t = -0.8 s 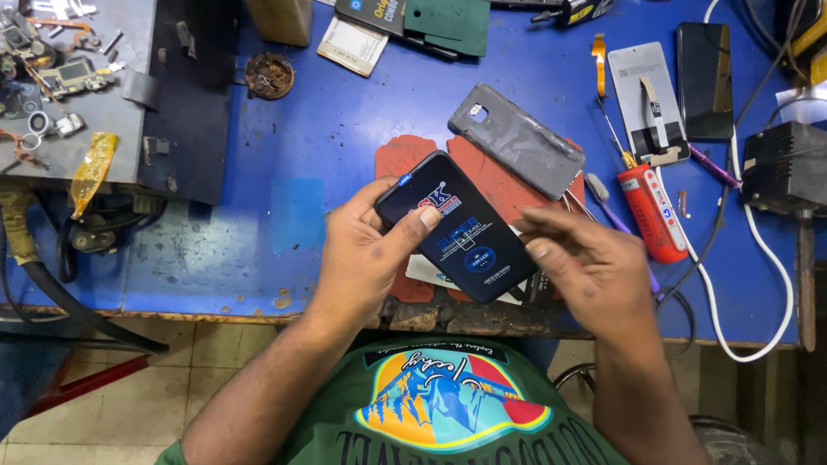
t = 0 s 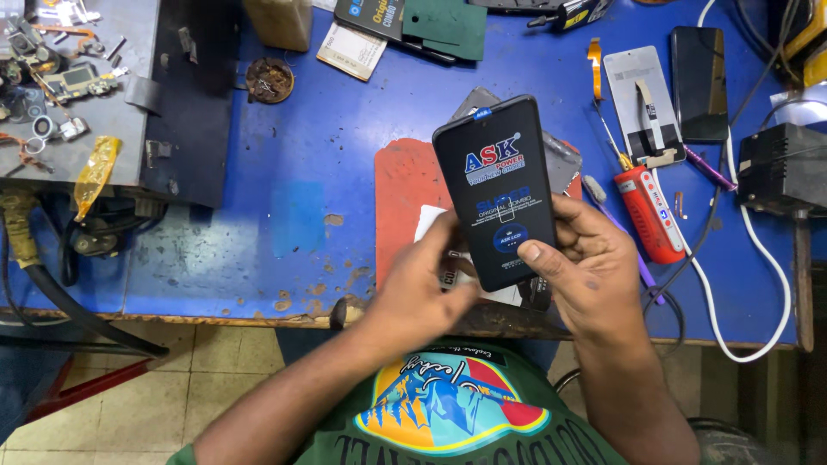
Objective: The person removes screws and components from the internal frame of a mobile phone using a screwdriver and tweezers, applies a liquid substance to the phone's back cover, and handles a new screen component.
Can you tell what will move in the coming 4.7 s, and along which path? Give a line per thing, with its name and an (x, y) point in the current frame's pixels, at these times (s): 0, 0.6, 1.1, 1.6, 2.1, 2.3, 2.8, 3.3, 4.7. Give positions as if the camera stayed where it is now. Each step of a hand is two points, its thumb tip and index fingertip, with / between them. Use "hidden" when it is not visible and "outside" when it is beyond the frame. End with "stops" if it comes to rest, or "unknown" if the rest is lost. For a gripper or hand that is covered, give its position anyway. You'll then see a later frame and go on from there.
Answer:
black smartphone with open back: (495, 194) (479, 218) (459, 231) (456, 236) (456, 233) (456, 234) (487, 249) (480, 266) (471, 274)
black charging cable: (689, 262) (689, 262) (689, 262) (689, 262) (689, 262) (689, 262) (689, 262) (689, 262) (676, 305)
left hand: (483, 281)/(483, 222) (405, 200)/(415, 181) (429, 210)/(435, 194) (424, 214)/(432, 196) (423, 209)/(432, 194) (424, 210)/(433, 192) (398, 212)/(406, 187) (446, 275)/(452, 217) (452, 289)/(461, 230)
right hand: (525, 247)/(531, 195) (508, 265)/(512, 216) (493, 276)/(515, 208) (488, 280)/(506, 216) (486, 280)/(499, 216) (489, 279)/(501, 212) (531, 271)/(538, 256) (511, 306)/(513, 286) (539, 303)/(545, 284)

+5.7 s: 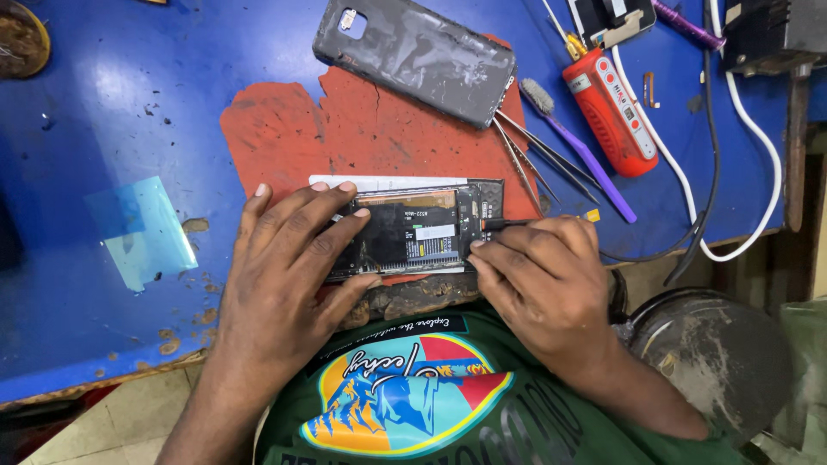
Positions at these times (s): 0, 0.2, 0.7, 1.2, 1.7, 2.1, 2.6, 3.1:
purple toothbrush: (579, 150) (579, 150) (579, 150) (575, 146) (566, 135) (389, 201) (387, 176) (344, 209)
left hand: (375, 283)/(361, 217) (374, 284)/(362, 216) (377, 283)/(365, 216) (385, 273)/(370, 216) (376, 330)/(377, 318) (384, 299)/(373, 259) (381, 289)/(371, 256) (378, 285)/(369, 253)
right hand: (478, 263)/(482, 246) (474, 281)/(498, 262) (463, 292)/(469, 271) (593, 181)/(607, 165) (577, 160)/(595, 149) (420, 218)/(413, 201) (375, 209)/(383, 200) (363, 219)/(373, 209)

